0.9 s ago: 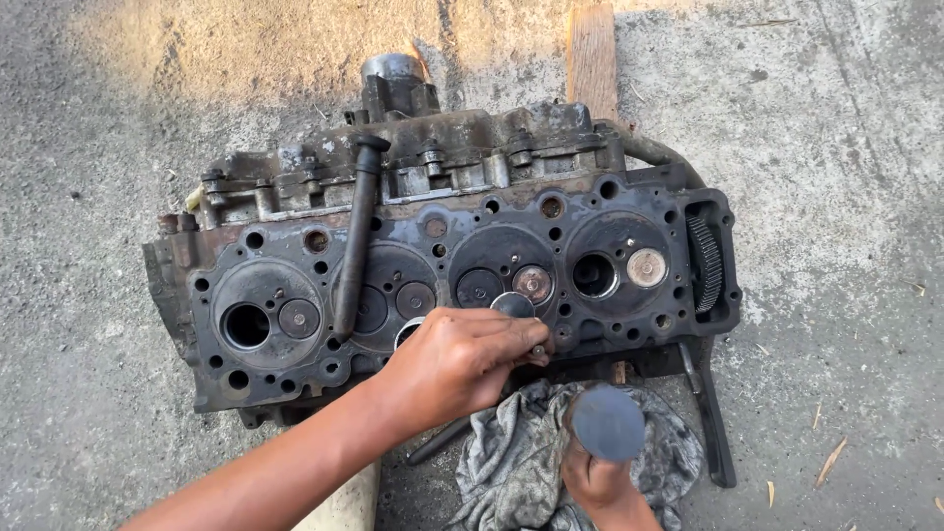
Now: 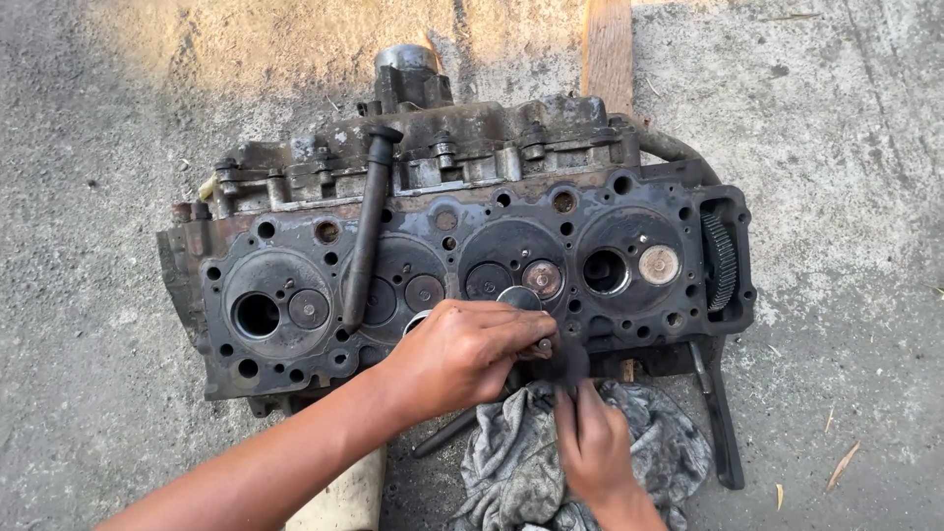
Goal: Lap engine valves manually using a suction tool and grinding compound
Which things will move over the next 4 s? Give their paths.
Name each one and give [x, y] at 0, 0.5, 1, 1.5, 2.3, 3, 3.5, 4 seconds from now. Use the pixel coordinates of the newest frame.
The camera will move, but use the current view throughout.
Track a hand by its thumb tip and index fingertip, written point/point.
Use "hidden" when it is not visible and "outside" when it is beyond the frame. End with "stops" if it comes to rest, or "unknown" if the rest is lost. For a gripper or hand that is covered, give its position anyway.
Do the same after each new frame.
dark-headed hammer: [568, 364] [559, 407] [542, 367] [568, 423] [536, 378] [527, 370] [532, 366] [528, 359]
left hand: [508, 353]/[548, 328] [517, 353]/[551, 332] [512, 351]/[547, 327] [519, 353]/[546, 330] [521, 348]/[546, 326] [526, 348]/[547, 322] [530, 350]/[549, 323] [524, 344]/[547, 318]
right hand: [559, 402]/[557, 406] [546, 417]/[541, 404] [550, 410]/[548, 404] [547, 421]/[544, 412] [546, 413]/[544, 399] [535, 397]/[539, 389] [545, 395]/[547, 375] [533, 401]/[540, 388]

